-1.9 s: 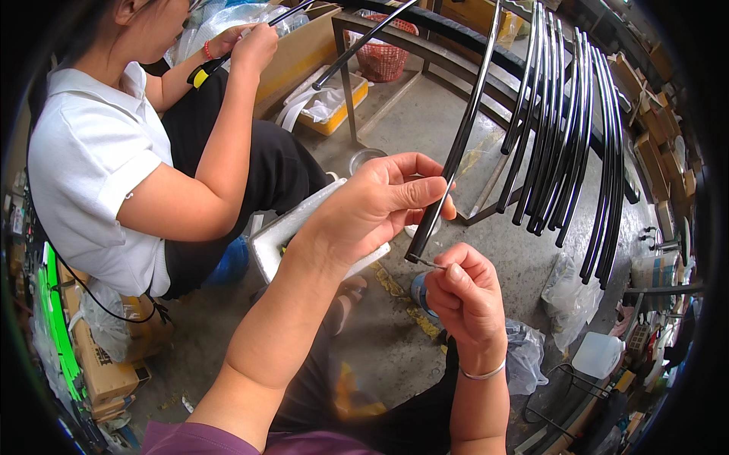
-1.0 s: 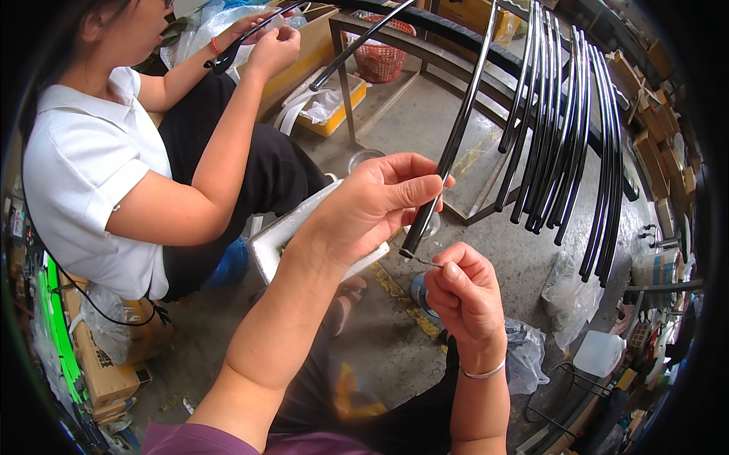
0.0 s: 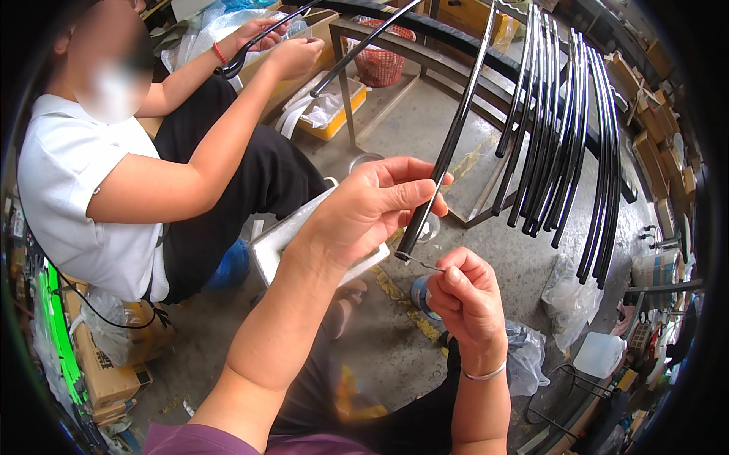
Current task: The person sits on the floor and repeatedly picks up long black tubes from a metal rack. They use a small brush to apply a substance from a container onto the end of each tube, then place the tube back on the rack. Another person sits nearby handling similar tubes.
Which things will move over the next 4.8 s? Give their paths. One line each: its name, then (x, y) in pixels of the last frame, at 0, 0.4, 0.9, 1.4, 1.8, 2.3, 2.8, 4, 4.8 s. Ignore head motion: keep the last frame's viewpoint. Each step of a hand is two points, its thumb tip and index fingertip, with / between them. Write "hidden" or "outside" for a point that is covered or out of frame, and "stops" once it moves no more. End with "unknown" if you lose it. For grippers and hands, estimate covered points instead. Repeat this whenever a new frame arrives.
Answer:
small thin brush: (425, 265) (457, 265) (494, 264) (505, 272) (508, 278) (511, 280) (515, 288) (460, 266) (459, 267)
long black tube: (458, 123) (470, 81) (441, 34) (431, 42) (424, 53) stops
long black tube: (521, 80) (521, 80) (521, 80) (521, 80) (523, 76) (507, 74) (491, 114) (491, 139) (493, 139)
left hand: (430, 186)/(444, 172) (420, 176)/(434, 161) (404, 77)/(407, 76) (403, 101)/(386, 86) (507, 118)/(497, 124) (480, 130)/(482, 137) (453, 191)/(459, 192) (461, 199)/(467, 186) (464, 196)/(476, 191)
right hand: (453, 268)/(447, 274) (475, 269)/(467, 276) (507, 272)/(500, 278) (520, 279)/(510, 285) (524, 284)/(515, 290) (527, 286)/(517, 294) (528, 292)/(519, 296) (478, 271)/(472, 279) (478, 271)/(471, 279)

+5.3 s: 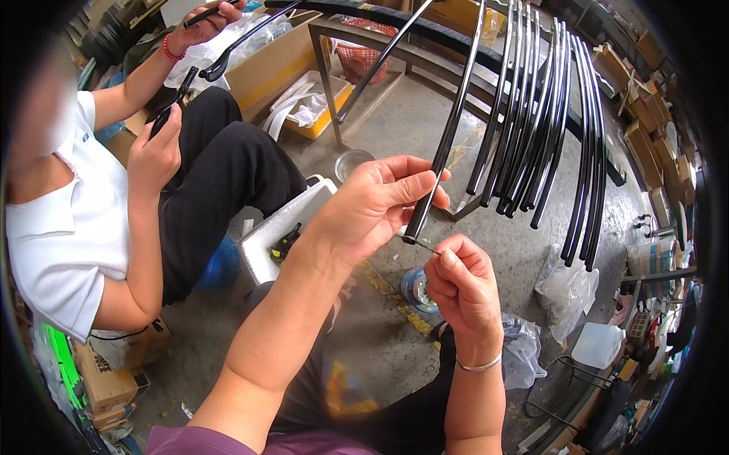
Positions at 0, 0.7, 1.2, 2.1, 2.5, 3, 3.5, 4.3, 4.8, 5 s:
small thin brush: (427, 247) (429, 248) (427, 249) (463, 250) (468, 251) (481, 267) (490, 256) (465, 255) (428, 245) (428, 245)
long black tube: (453, 118) (456, 117) (454, 114) (368, 1) (367, 19) (338, 46) stops
long black tube: (498, 97) (498, 97) (498, 97) (498, 97) (498, 97) (498, 97) (487, 82) (455, 109) (456, 118) (456, 117)
left hand: (428, 174)/(442, 169) (427, 173)/(442, 167) (426, 171)/(443, 161) (318, 45)/(327, 43) (317, 76)/(310, 63) (474, 131)/(467, 139) (476, 125)/(479, 138) (432, 159)/(451, 171) (437, 173)/(446, 168) (434, 174)/(442, 167)
right hand: (448, 251)/(441, 260) (449, 251)/(440, 260) (449, 251)/(442, 260) (480, 256)/(472, 266) (485, 260)/(476, 266) (495, 271)/(486, 278) (504, 266)/(493, 273) (480, 261)/(471, 266) (448, 246)/(442, 261) (448, 246)/(442, 261)

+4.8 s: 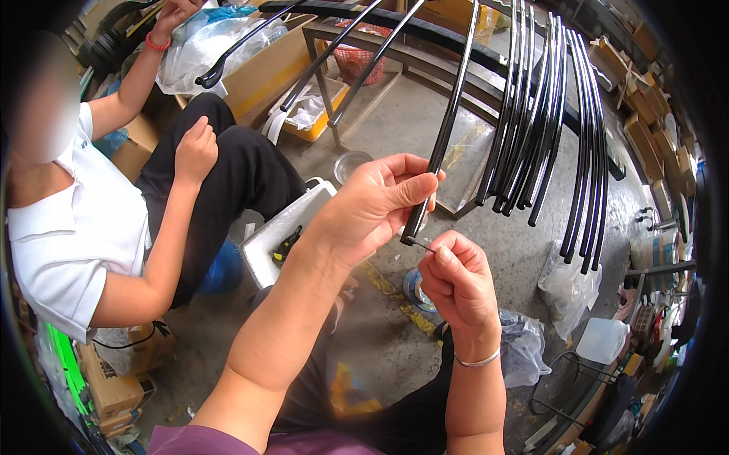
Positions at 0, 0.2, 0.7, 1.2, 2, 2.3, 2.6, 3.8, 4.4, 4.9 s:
small thin brush: (424, 246) (424, 246) (427, 247) (426, 246) (427, 244) (426, 243) (426, 242) (458, 243) (479, 248) (483, 253)
long black tube: (450, 117) (450, 117) (451, 118) (450, 117) (451, 116) (450, 116) (449, 115) (404, 21) (374, 29) (382, 31)
left hand: (429, 174)/(440, 168) (427, 175)/(436, 167) (430, 175)/(445, 174) (426, 172)/(443, 170) (427, 172)/(442, 166) (427, 172)/(446, 168) (427, 172)/(443, 163) (365, 61)/(384, 63) (318, 91)/(314, 79) (323, 74)/(311, 63)
right hand: (444, 246)/(439, 262) (444, 246)/(439, 262) (448, 248)/(442, 262) (446, 248)/(442, 262) (443, 248)/(439, 255) (443, 248)/(440, 253) (443, 248)/(440, 251) (475, 255)/(472, 256) (494, 261)/(490, 261) (497, 265)/(491, 265)

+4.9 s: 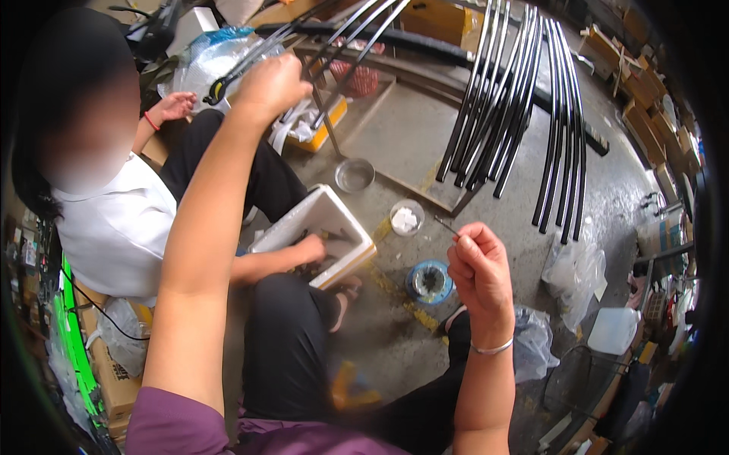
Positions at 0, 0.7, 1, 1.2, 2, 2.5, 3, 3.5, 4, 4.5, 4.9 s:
small thin brush: (447, 227) (438, 282) (436, 286) (439, 287) (447, 284) (451, 284) (456, 281) (469, 279) (480, 289) (441, 263) (421, 262)
long black tube: (469, 85) (469, 85) (469, 85) (469, 85) (469, 85) (469, 85) (469, 85) (448, 72) (428, 112) (434, 135) (428, 143)
left hand: (299, 88)/(289, 80) (404, 219)/(396, 210) (406, 216)/(396, 205) (404, 217)/(393, 205) (395, 204)/(391, 200) (393, 193)/(391, 194) (415, 161)/(421, 170) (425, 115)/(437, 126) (393, 178)/(415, 195) (406, 193)/(416, 192) (400, 201)/(408, 192)
right hand: (461, 237)/(457, 238) (443, 284)/(445, 286) (442, 287)/(446, 288) (445, 285)/(449, 290) (453, 285)/(454, 289) (459, 285)/(455, 295) (462, 288)/(463, 290) (478, 289)/(478, 291) (489, 296)/(487, 301) (458, 266)/(454, 280) (440, 259)/(435, 275)

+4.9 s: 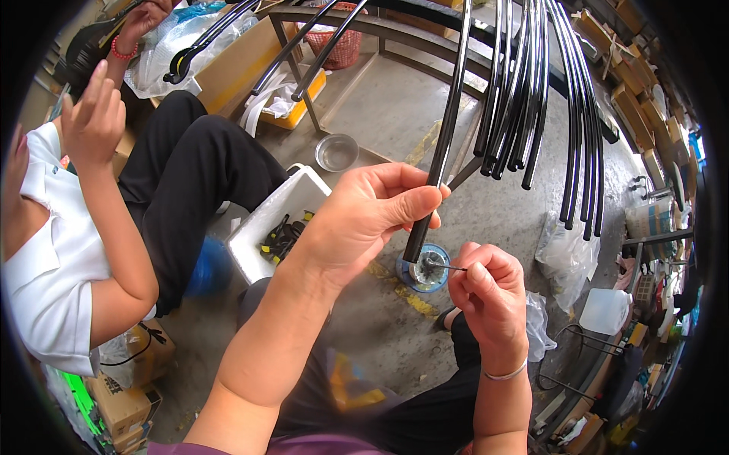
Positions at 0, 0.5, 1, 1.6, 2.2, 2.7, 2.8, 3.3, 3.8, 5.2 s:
small thin brush: (449, 267) (443, 264) (440, 265) (437, 263) (438, 263) (435, 263) (434, 262) (431, 260) (438, 259) (453, 224)
long black tube: (450, 119) (448, 118) (452, 116) (451, 118) (453, 115) (451, 115) (449, 114) (445, 113) (448, 95) outside
left hand: (433, 194)/(434, 180) (426, 189)/(432, 176) (428, 185)/(438, 173) (428, 185)/(439, 172) (432, 181)/(447, 171) (432, 182)/(448, 176) (429, 181)/(446, 173) (429, 180)/(445, 166) (421, 178)/(441, 159) (249, 59)/(247, 55)
right hand: (472, 263)/(464, 282) (467, 260)/(460, 282) (467, 262)/(460, 280) (465, 263)/(456, 277) (469, 261)/(459, 278) (465, 261)/(454, 275) (464, 260)/(453, 275) (462, 258)/(452, 273) (466, 259)/(459, 274) (472, 229)/(467, 246)

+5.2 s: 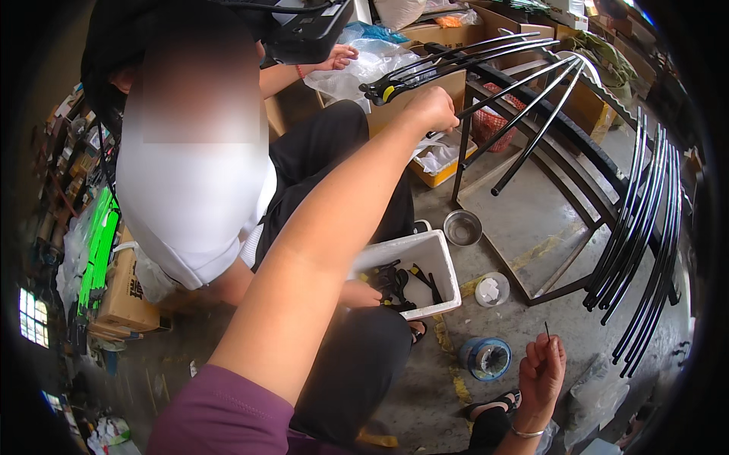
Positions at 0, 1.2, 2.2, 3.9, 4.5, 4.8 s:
small thin brush: (547, 330) (555, 354) (565, 353) (542, 335) stops
long black tube: (516, 85) (539, 124) stops
long black tube: (628, 199) (628, 218) (599, 216) (598, 243) stops
left hand: (455, 125)/(451, 119) (605, 261)/(601, 265) (558, 279)/(561, 273) (567, 288)/(571, 282) (565, 284)/(569, 277) (566, 283)/(569, 276)
right hand: (558, 338)/(548, 350) (565, 359)/(556, 372) (573, 360)/(563, 369) (554, 344)/(550, 347) (550, 343)/(548, 342) (550, 341)/(547, 340)

